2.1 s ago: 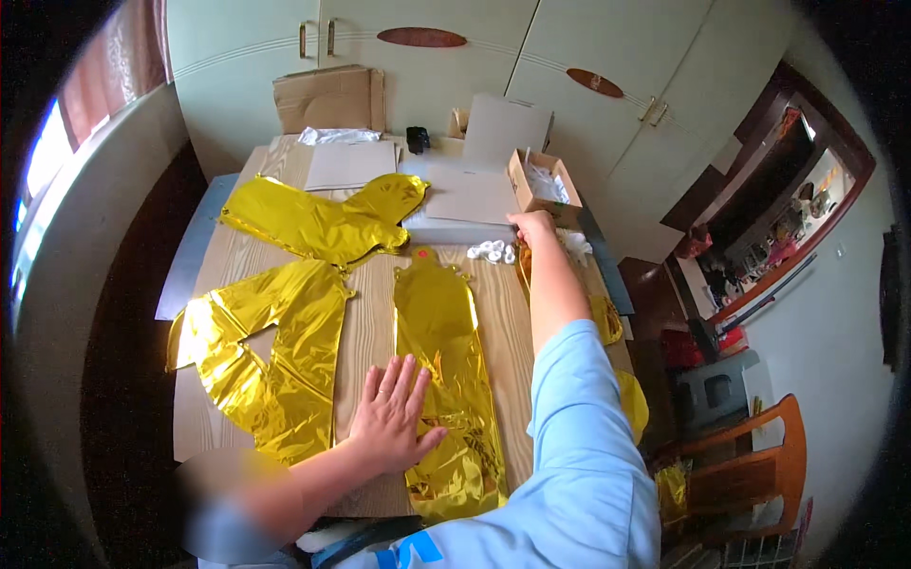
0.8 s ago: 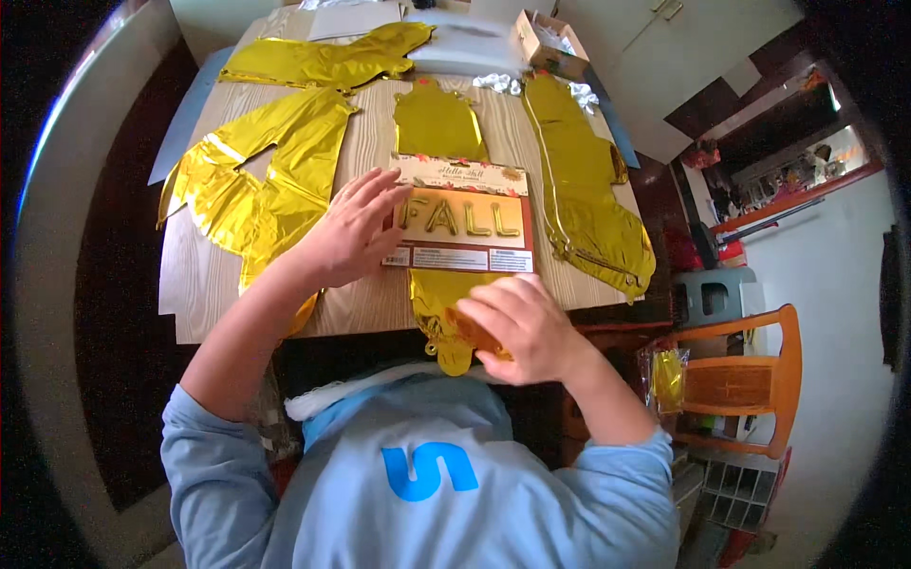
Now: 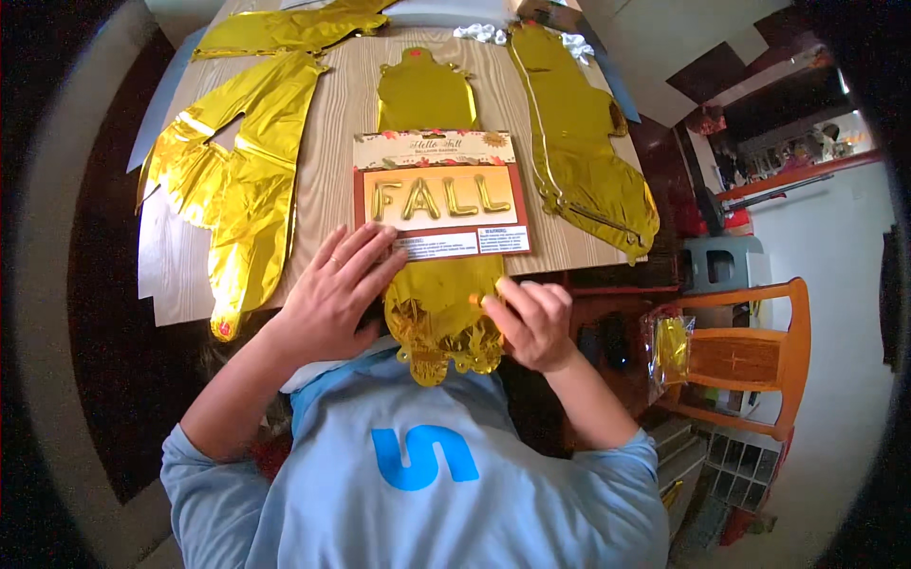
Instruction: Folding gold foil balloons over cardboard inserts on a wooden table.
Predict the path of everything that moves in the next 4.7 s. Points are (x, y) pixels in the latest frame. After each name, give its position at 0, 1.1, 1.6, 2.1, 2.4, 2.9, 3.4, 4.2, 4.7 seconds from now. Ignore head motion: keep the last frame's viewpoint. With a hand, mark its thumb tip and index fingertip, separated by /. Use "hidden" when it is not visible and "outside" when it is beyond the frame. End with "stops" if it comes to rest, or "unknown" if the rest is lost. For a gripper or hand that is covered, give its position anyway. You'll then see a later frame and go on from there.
long folded gold foil balloon: (438, 267) (440, 206) (446, 210) (454, 150) (419, 211) (454, 218) (435, 230) (434, 222) (422, 197)
cardboard insert with FALL print: (438, 195) (442, 215) (446, 232) (441, 213) (423, 246) (448, 236) (393, 240) (417, 215) (413, 213)
left hand: (374, 312)/(402, 248) (389, 271)/(375, 235) (384, 309)/(405, 282) (415, 318)/(446, 278) (396, 325)/(429, 290) (371, 311)/(408, 279) (316, 287)/(363, 228) (379, 307)/(394, 266) (383, 302)/(390, 270)
right hand: (496, 314)/(487, 297) (492, 268)/(521, 240) (454, 319)/(458, 288) (516, 242)/(495, 227) (471, 276)/(448, 263) (541, 289)/(525, 249) (463, 295)/(451, 288) (458, 286)/(454, 284) (446, 287)/(441, 256)

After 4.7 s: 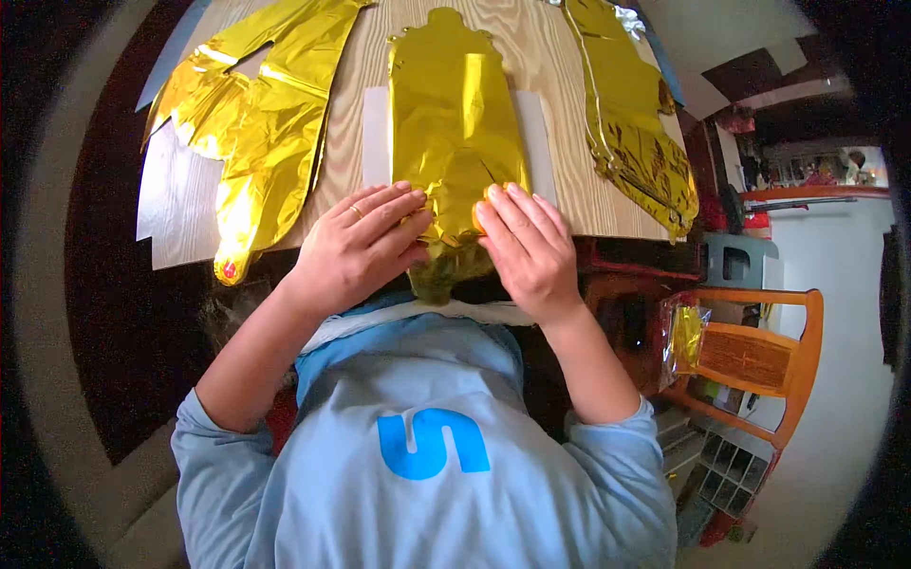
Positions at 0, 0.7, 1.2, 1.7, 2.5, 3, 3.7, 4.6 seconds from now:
long folded gold foil balloon: (455, 149) (453, 133) (456, 131) (456, 136) (464, 144) (477, 115) (460, 107) (463, 87)
cardboard insert with FALL print: (455, 159) (454, 159) (457, 160) (456, 165) (464, 132) stops
left hand: (414, 252)/(427, 217) (399, 244)/(416, 221) (395, 243)/(411, 220) (398, 252)/(407, 233) (389, 226)/(400, 214) (395, 216)/(416, 193) (449, 210)/(469, 177) (486, 183)/(478, 103)
right hand: (486, 242)/(486, 207) (486, 246)/(487, 204) (489, 248)/(478, 221) (495, 247)/(496, 220) (528, 237)/(527, 210) (523, 214)/(522, 185) (404, 284)/(404, 223) (511, 205)/(521, 153)

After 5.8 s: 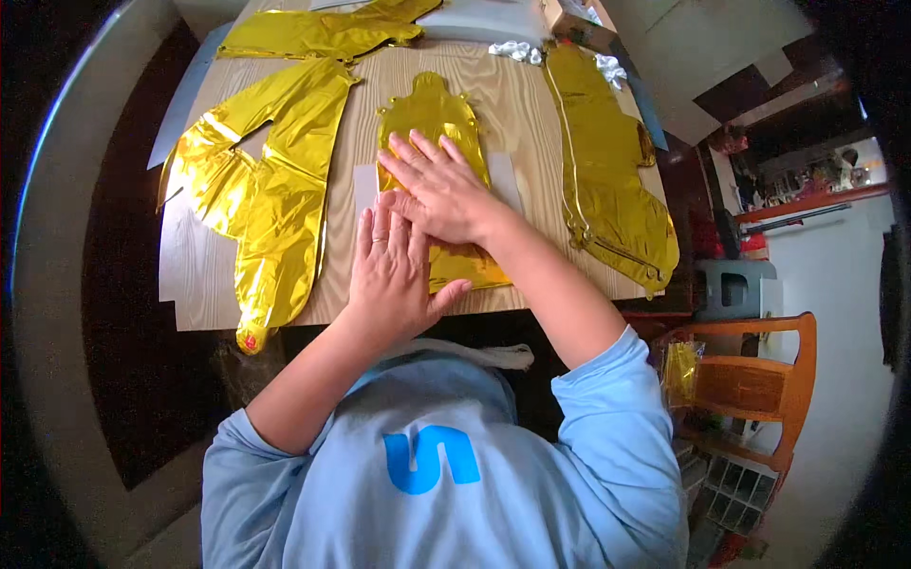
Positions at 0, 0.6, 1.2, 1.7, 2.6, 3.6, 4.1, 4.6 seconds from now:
long folded gold foil balloon: (438, 185) (451, 255) (407, 194) (444, 236) (443, 294) (457, 353) (462, 417) (459, 295)
cardboard insert with FALL print: (438, 218) (443, 289) (543, 217) (448, 287) (436, 332) (452, 390) (459, 424) (456, 321)
left hand: (463, 279)/(418, 206) (408, 345)/(428, 294) (362, 284)/(360, 229) (439, 346)/(451, 281) (371, 297)/(327, 208) (377, 336)/(389, 308) (392, 389)/(377, 374) (384, 246)/(367, 244)
right hand: (384, 205)/(382, 154) (526, 327)/(529, 347) (598, 248)/(588, 243) (522, 308)/(526, 325) (507, 366)/(494, 344) (528, 368)/(523, 319) (541, 406)/(544, 384) (504, 262)/(505, 256)

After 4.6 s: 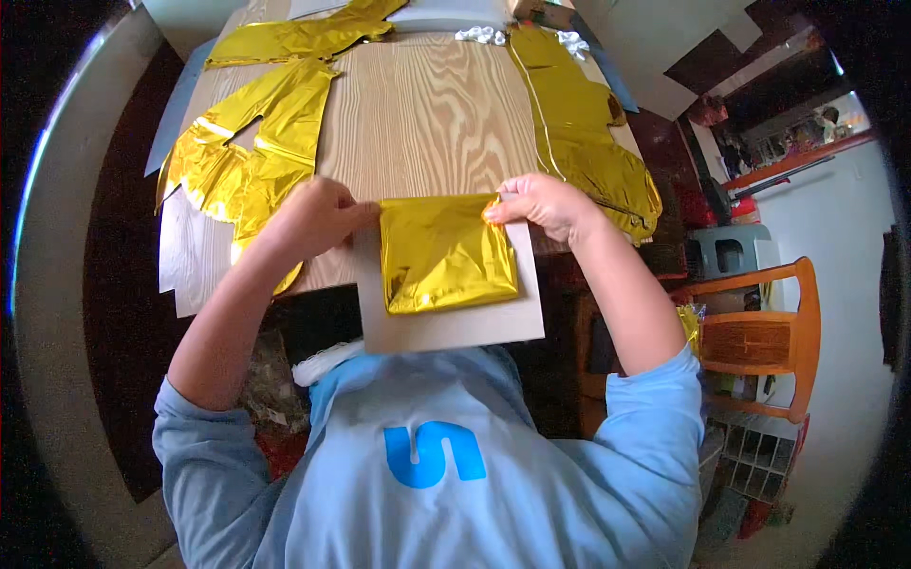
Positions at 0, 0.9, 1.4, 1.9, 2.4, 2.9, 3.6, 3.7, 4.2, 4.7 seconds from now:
long folded gold foil balloon: (447, 252) (458, 230) (452, 231) (449, 233) (431, 227) (429, 226) (431, 225) (432, 224) (433, 223) (440, 219)
cardboard insert with FALL print: (447, 277) (445, 250) (437, 251) (431, 251) (421, 247) (421, 247) (421, 247) (423, 247) (428, 245) (437, 243)
left hand: (370, 210)/(354, 213) (449, 251)/(441, 179) (449, 250)/(442, 180) (447, 252)/(441, 179) (414, 300)/(448, 237) (409, 297)/(449, 240) (409, 293)/(444, 246) (410, 290)/(441, 245) (410, 185)/(405, 169) (418, 176)/(396, 162)
right hand: (486, 215)/(487, 212) (513, 268)/(530, 290) (482, 275)/(498, 300) (481, 277)/(484, 284) (486, 277)/(488, 293) (482, 274)/(481, 289) (484, 270)/(490, 292) (481, 272)/(492, 296) (499, 241)/(505, 260) (503, 242)/(512, 258)

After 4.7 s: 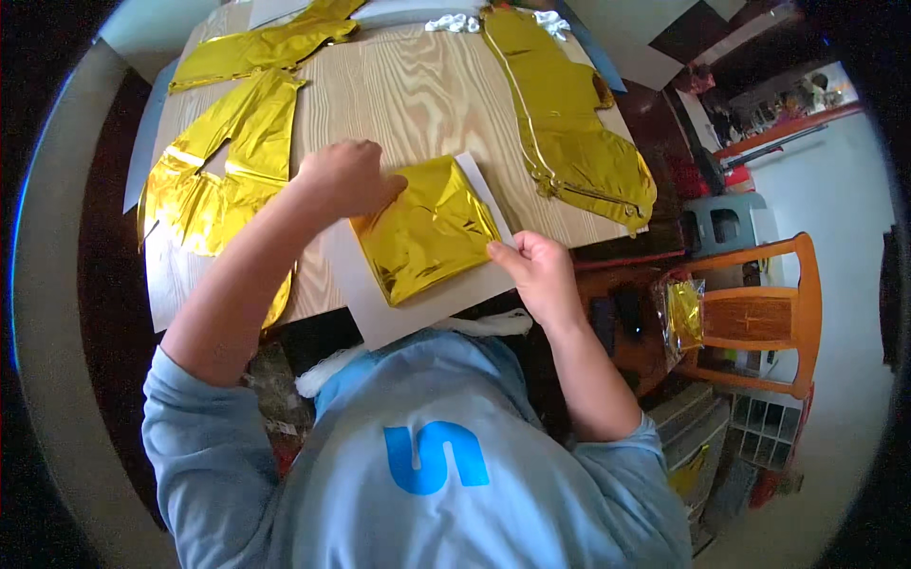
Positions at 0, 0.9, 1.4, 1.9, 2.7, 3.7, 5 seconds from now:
long folded gold foil balloon: (424, 228) (430, 233) (430, 232) (433, 224) (421, 233) (401, 220) (385, 214)
cardboard insert with FALL print: (423, 253) (383, 239) stops
left hand: (397, 184)/(372, 170) (420, 206)/(414, 166) (421, 206)/(416, 165) (439, 244)/(418, 176) (419, 238)/(408, 184) (350, 266)/(334, 234) (336, 271)/(339, 263)
right hand: (492, 245)/(503, 261) (479, 215)/(487, 231) (487, 223)/(485, 228) (485, 220)/(485, 224) (477, 245)/(473, 252) (464, 231)/(458, 231) (457, 216)/(451, 220)

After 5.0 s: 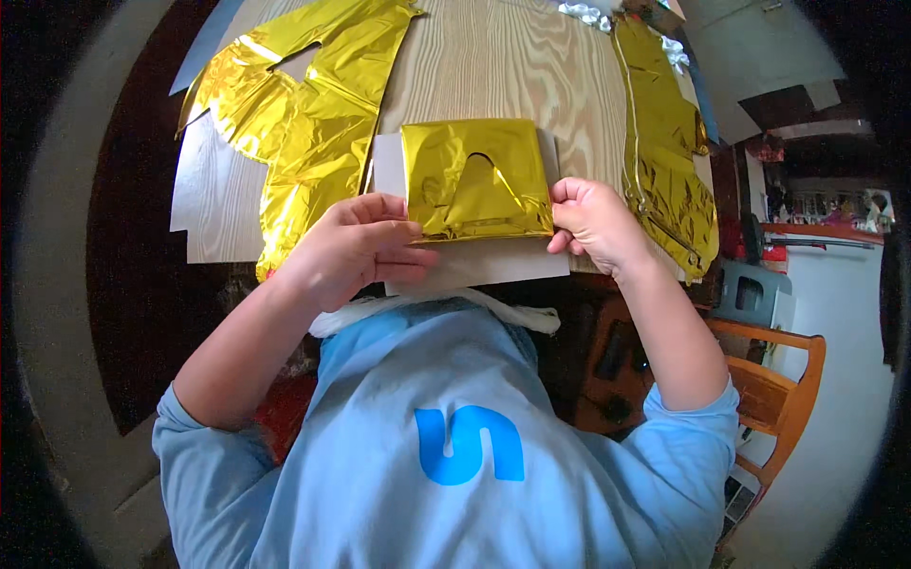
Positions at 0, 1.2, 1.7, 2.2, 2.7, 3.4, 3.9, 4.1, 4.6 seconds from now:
left hand: (408, 222)/(412, 213) (397, 207)/(400, 212) (398, 211)/(400, 215) (406, 219)/(403, 220) (406, 222)/(403, 223) (412, 225)/(406, 229) (414, 227)/(407, 232) (417, 228)/(409, 231) (414, 222)/(403, 218)
right hand: (544, 208)/(536, 208) (538, 204)/(536, 216) (538, 197)/(535, 211) (534, 198)/(537, 204) (530, 202)/(535, 209) (527, 210)/(536, 217) (530, 214)/(541, 222) (531, 219)/(543, 225) (534, 221)/(548, 227)

